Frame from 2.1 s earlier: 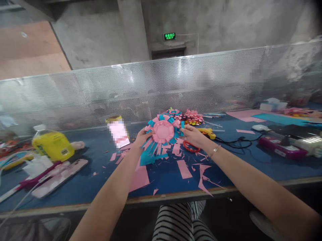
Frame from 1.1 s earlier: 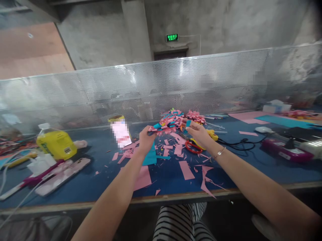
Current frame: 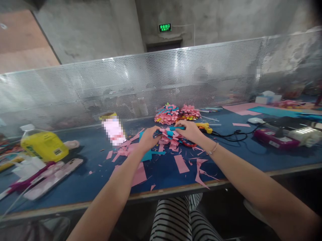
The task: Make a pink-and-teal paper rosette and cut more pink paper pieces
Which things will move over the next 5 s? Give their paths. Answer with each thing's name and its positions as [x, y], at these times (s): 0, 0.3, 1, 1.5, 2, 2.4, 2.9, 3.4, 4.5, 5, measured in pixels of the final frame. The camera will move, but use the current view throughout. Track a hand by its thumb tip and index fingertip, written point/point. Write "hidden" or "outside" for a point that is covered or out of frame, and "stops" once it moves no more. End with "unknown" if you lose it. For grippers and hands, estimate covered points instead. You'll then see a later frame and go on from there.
pink-and-teal paper rosette: [169, 133] [169, 134] [169, 132] [168, 129] [169, 133] [168, 131] [166, 127] [163, 125] [155, 117] [171, 131]
left hand: [161, 136]/[162, 132] [162, 136]/[163, 132] [164, 136]/[166, 134] [159, 134]/[164, 134] [163, 134]/[163, 131] [162, 133]/[161, 132] [159, 132]/[161, 132] [157, 132]/[161, 133] [148, 123]/[150, 122] [159, 146]/[154, 145]
right hand: [177, 129]/[175, 128] [178, 129]/[175, 128] [180, 124]/[176, 124] [177, 129]/[173, 128] [178, 131]/[171, 125] [178, 129]/[170, 123] [179, 131]/[171, 127] [179, 135]/[170, 130] [180, 120]/[181, 114] [180, 130]/[181, 122]

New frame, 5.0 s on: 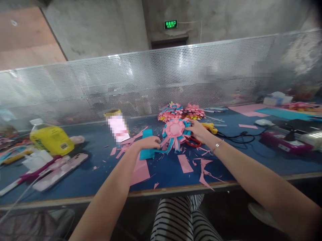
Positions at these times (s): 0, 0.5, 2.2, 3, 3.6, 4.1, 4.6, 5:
pink-and-teal paper rosette: [175, 129] [178, 121] [175, 137] stops
small teal paper strip: [161, 151] [162, 152] [160, 135] [160, 138] [161, 136] [160, 132] [161, 130] [165, 130]
yellow hot glue gun: [209, 127] [209, 127] hidden [181, 121] [181, 121] [184, 119] [195, 124] [206, 129]
left hand: [162, 145]/[157, 143] [159, 154]/[157, 153] [160, 135]/[160, 136] [162, 136]/[162, 139] [162, 135]/[161, 137] [160, 132]/[159, 134] [161, 131]/[159, 131] [166, 130]/[164, 131]
right hand: [184, 129]/[186, 121] [187, 122]/[191, 116] unknown

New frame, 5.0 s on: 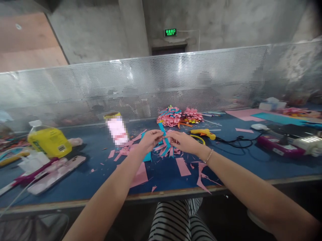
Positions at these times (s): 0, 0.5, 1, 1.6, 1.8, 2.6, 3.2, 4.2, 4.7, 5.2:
small teal paper strip: [164, 133] [167, 132] [169, 133] [171, 132] [172, 133] [172, 132] [172, 133] [172, 133] [165, 128] [163, 131]
yellow hot glue gun: [204, 133] [204, 133] [204, 133] [204, 133] [204, 133] [204, 133] [204, 133] [204, 133] [202, 128] [200, 125]
left hand: [165, 133]/[163, 134] [168, 137]/[167, 136] [167, 139]/[168, 137] [167, 140]/[169, 139] [168, 137]/[168, 138] [170, 139]/[169, 139] [170, 139]/[169, 140] [169, 139]/[169, 139] [163, 133]/[161, 135] [163, 132]/[160, 134]
right hand: [173, 141]/[166, 137] [170, 136]/[170, 138] [170, 136]/[174, 137] [168, 137]/[175, 137] [170, 136]/[174, 136] [172, 132]/[175, 131] stops

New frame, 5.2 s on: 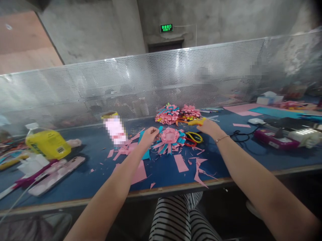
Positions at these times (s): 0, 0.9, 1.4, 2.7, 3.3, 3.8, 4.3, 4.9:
small teal paper strip: [160, 129] [164, 131] [165, 131] [163, 129] [167, 128] [182, 123] [179, 124] [183, 115]
yellow hot glue gun: [198, 122] [180, 120] [180, 120] hidden [206, 130] stops
left hand: [161, 130]/[158, 132] [164, 132]/[161, 134] [164, 134]/[162, 135] [161, 132]/[159, 133] [170, 135]/[167, 135] unknown
right hand: [198, 126]/[194, 124] [184, 124]/[187, 120] [185, 124]/[187, 120] unknown

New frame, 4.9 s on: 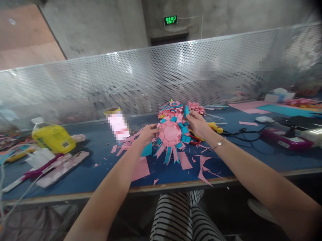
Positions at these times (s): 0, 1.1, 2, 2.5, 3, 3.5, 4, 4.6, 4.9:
pink-and-teal paper rosette: [170, 133] [174, 138] [163, 128] [165, 130] [166, 130] [166, 129] [166, 129] [164, 120] [162, 120]
small teal paper strip: [187, 111] [185, 111] [181, 122] hidden hidden hidden hidden hidden hidden
left hand: [163, 130]/[162, 126] [168, 134]/[165, 130] [156, 128]/[154, 124] [158, 130]/[155, 124] [159, 130]/[156, 124] [160, 129]/[156, 125] [159, 129]/[155, 125] [157, 122]/[152, 118] [156, 120]/[150, 116]
right hand: [186, 115]/[187, 116] [185, 116]/[186, 117] [185, 120]/[190, 120] [183, 124]/[185, 120] [182, 125]/[181, 121] [183, 126]/[181, 121] [183, 125]/[180, 121] [180, 126]/[176, 122] [178, 132]/[172, 122]

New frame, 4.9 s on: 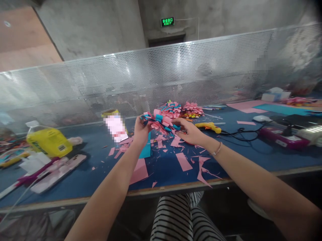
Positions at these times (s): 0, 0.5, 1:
right hand: [177, 133]/[171, 124] [175, 134]/[169, 122] [177, 127]/[175, 117]

